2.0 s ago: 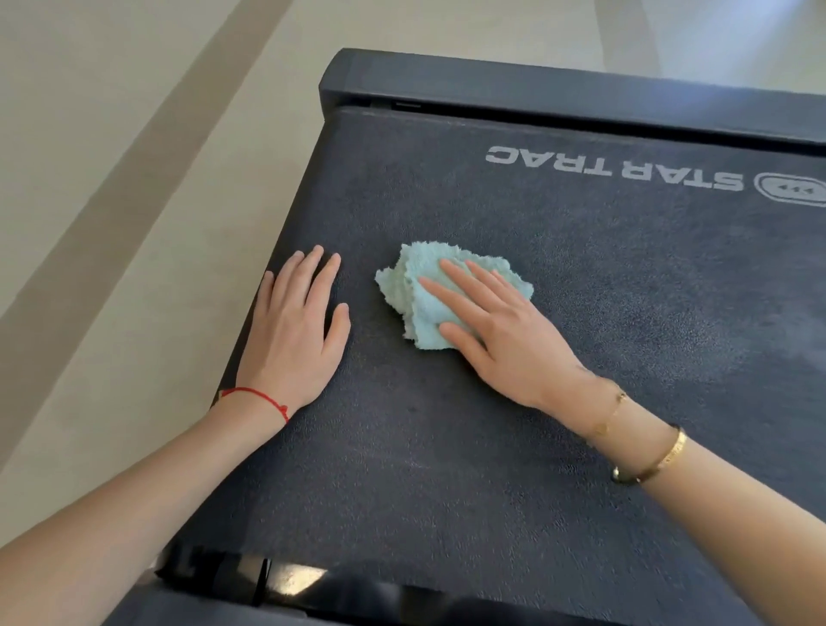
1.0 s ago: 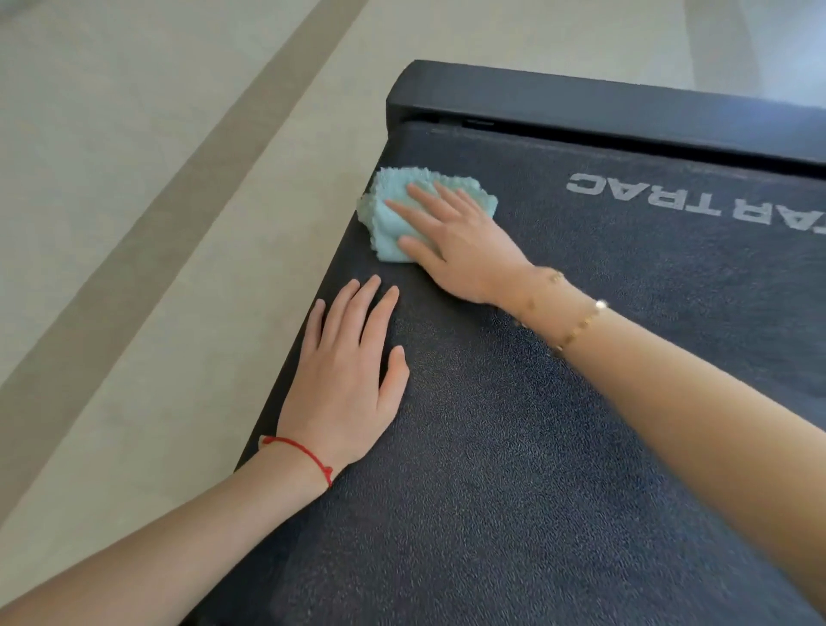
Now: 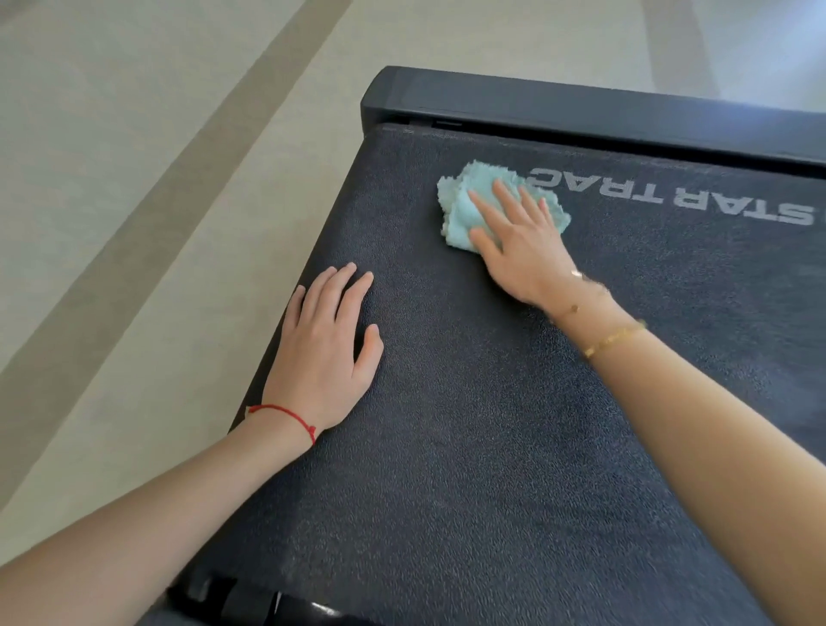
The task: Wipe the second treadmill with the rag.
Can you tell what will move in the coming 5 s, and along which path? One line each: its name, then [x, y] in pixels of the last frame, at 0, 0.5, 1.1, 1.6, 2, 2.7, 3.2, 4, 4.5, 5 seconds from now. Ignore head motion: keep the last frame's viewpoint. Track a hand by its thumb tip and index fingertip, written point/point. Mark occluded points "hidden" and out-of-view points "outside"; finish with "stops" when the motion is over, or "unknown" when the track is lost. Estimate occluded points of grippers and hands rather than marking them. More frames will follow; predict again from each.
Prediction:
light blue-green rag: [499, 209] [509, 304] [425, 281] [391, 248] [438, 367] [478, 429] [544, 381] [562, 372] [530, 264] [501, 195]
left hand: [371, 324]/[362, 278] [361, 344]/[359, 294] [308, 443]/[297, 376] [308, 442]/[299, 378] [307, 441]/[296, 376] [317, 450]/[324, 390] [371, 404]/[372, 350] [434, 325]/[430, 274] stops
right hand: [475, 229]/[474, 191] [494, 326]/[479, 280] [398, 304]/[391, 264] [363, 265]/[358, 228] [428, 400]/[405, 348] [456, 466]/[438, 402] [517, 410]/[505, 352] [552, 401]/[531, 346] [513, 284]/[503, 240] [476, 210]/[473, 176]

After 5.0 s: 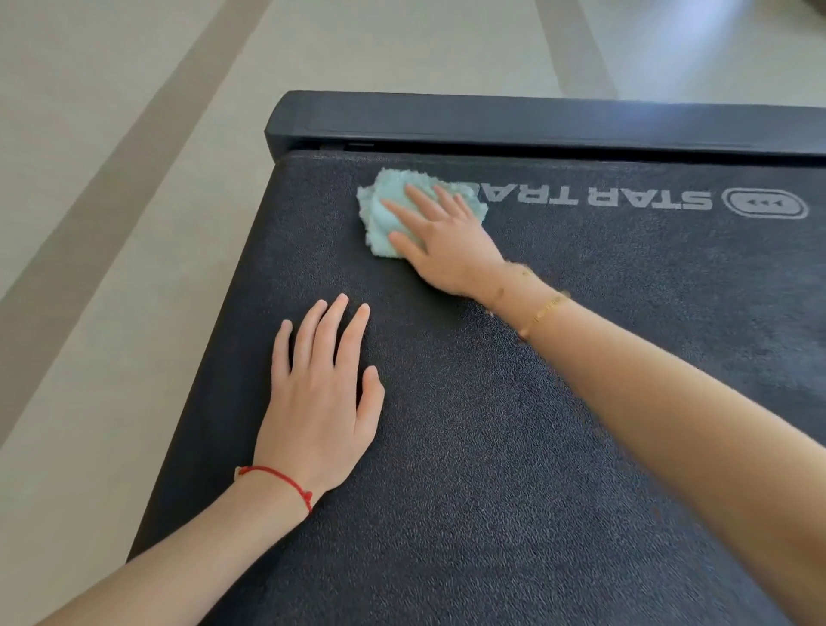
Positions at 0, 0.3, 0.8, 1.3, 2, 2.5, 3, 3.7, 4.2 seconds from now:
light blue-green rag: [419, 213] [548, 192] [574, 282] [564, 479] [650, 395] [607, 462] [594, 500] [630, 311] [553, 272]
left hand: [367, 366]/[356, 311] [368, 366]/[357, 312] [369, 368]/[357, 315] [390, 398]/[371, 338] [390, 402]/[371, 344] [390, 404]/[372, 345] [389, 406]/[373, 346] [430, 342]/[411, 289] [434, 346]/[413, 295]
right hand: [396, 231]/[388, 196] [519, 207]/[526, 176] [547, 300]/[545, 257] [564, 523]/[533, 449] [621, 427]/[611, 363] [598, 503]/[574, 426] [598, 543]/[561, 463] [610, 331]/[600, 284] [541, 292]/[529, 251]

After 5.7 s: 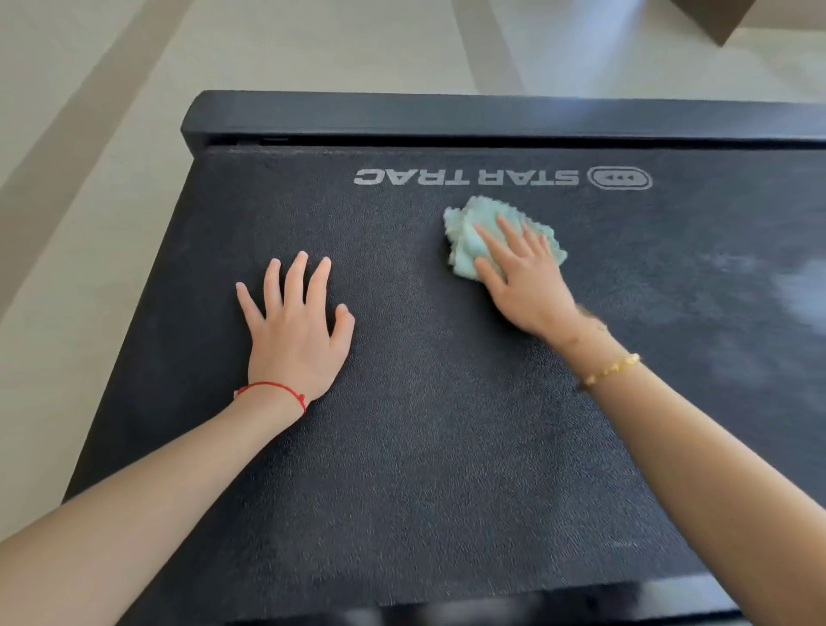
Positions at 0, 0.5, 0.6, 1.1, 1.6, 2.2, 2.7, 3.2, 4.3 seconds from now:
light blue-green rag: [501, 240] [527, 291] [517, 302] [535, 341] [495, 369] [510, 290] [466, 267] [339, 231] [536, 381]
left hand: [340, 305]/[322, 264] [342, 354]/[324, 304] [342, 363]/[324, 313] [344, 368]/[324, 319] [342, 369]/[322, 318] [343, 370]/[323, 321] [339, 371]/[322, 321] [340, 368]/[323, 320] [388, 384]/[374, 329]
right hand: [480, 257]/[480, 224] [509, 309]/[503, 270] [498, 324]/[493, 283] [516, 364]/[510, 319] [484, 394]/[472, 345] [492, 310]/[487, 271] [461, 286]/[447, 247] [325, 251]/[313, 221] [522, 417]/[505, 364]

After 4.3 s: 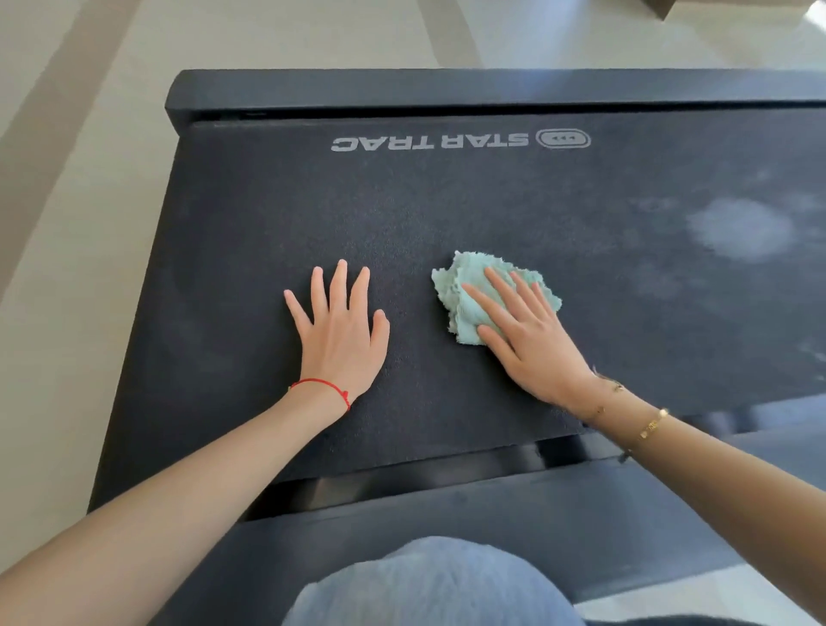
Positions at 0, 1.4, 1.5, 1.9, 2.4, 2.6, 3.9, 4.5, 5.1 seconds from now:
light blue-green rag: [493, 297] [503, 235] [519, 231] [450, 159] [492, 130] [444, 176] [549, 355] [568, 300] [584, 277]
left hand: [375, 310]/[360, 268] [436, 267]/[416, 235] [437, 267]/[415, 236] [439, 265]/[417, 235] [437, 265]/[417, 235] stops
right hand: [483, 325]/[469, 287] [500, 256]/[482, 225] [520, 250]/[499, 223] [438, 173]/[428, 148] [477, 142]/[472, 120] [439, 191]/[423, 166] [564, 375]/[531, 340] [572, 322]/[547, 287] [585, 297]/[563, 263]

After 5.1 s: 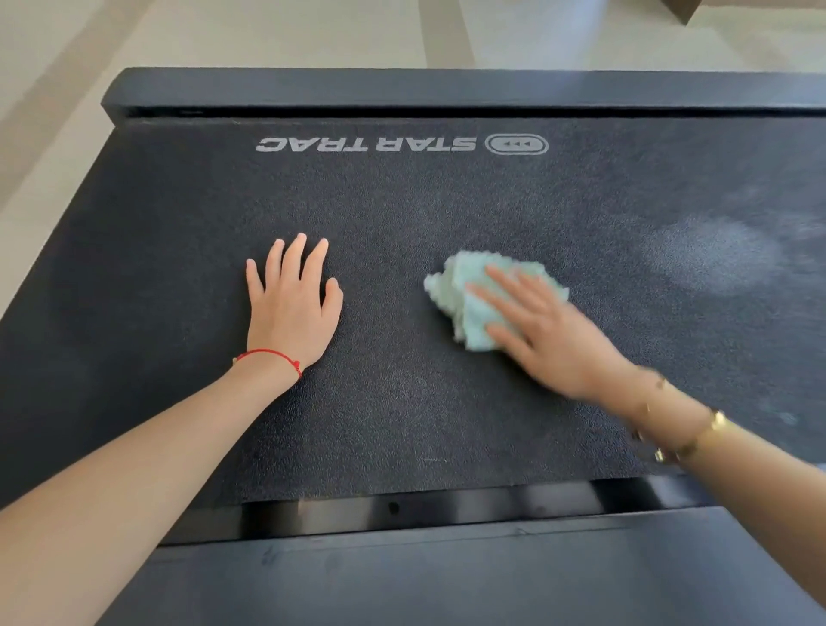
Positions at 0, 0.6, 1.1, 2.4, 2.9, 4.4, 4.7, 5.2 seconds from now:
light blue-green rag: [494, 298] [521, 299] [496, 226] [533, 342] [520, 405] [542, 245] [594, 233] [612, 201]
left hand: [328, 279]/[318, 240] [418, 275]/[404, 233] [424, 271]/[410, 234] [420, 273]/[405, 234] [418, 274]/[402, 234] [442, 266]/[416, 233] [464, 258]/[444, 224] [489, 237]/[468, 206]
right hand: [492, 322]/[475, 281] [515, 322]/[498, 283] [490, 246]/[477, 214] [536, 371]/[513, 326] [528, 440]/[500, 384] [528, 273]/[512, 236] [585, 251]/[575, 215] [602, 217]/[595, 186]

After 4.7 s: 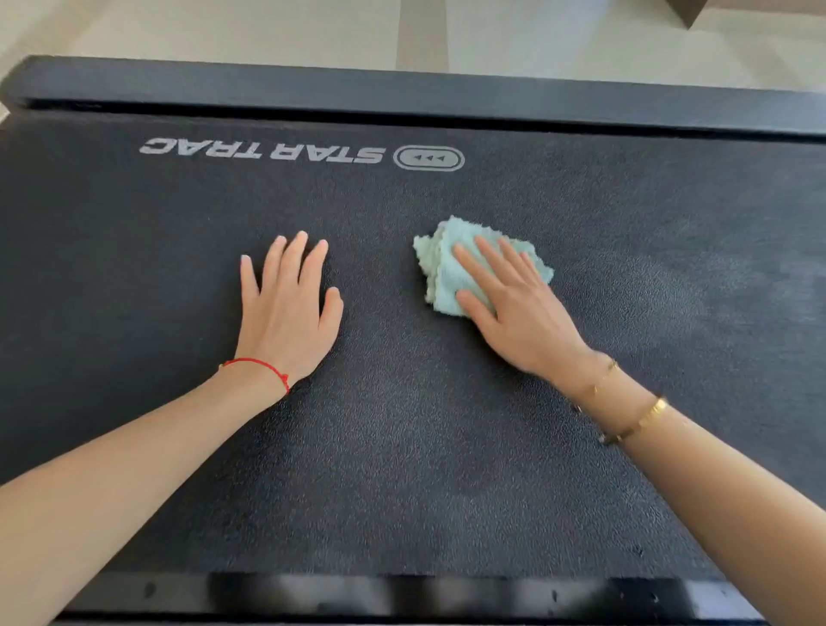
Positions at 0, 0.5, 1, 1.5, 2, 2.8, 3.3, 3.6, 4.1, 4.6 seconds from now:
light blue-green rag: [479, 267] [512, 229] [482, 209] [415, 191] [459, 224] [529, 283] [502, 371] [435, 499] [456, 399] [534, 289]
left hand: [328, 287]/[314, 245] [362, 264]/[350, 225] [367, 263]/[348, 224] [366, 264]/[347, 226] [368, 262]/[347, 224] [356, 298]/[337, 255] [355, 307]/[336, 265] stops
right hand: [463, 288]/[462, 243] [496, 248]/[499, 210] [470, 227]/[469, 191] [403, 207]/[393, 177] [449, 246]/[438, 211] [513, 308]/[507, 264] [492, 403]/[477, 347] [435, 543]/[406, 473] [444, 437]/[428, 378] [501, 312]/[507, 270]

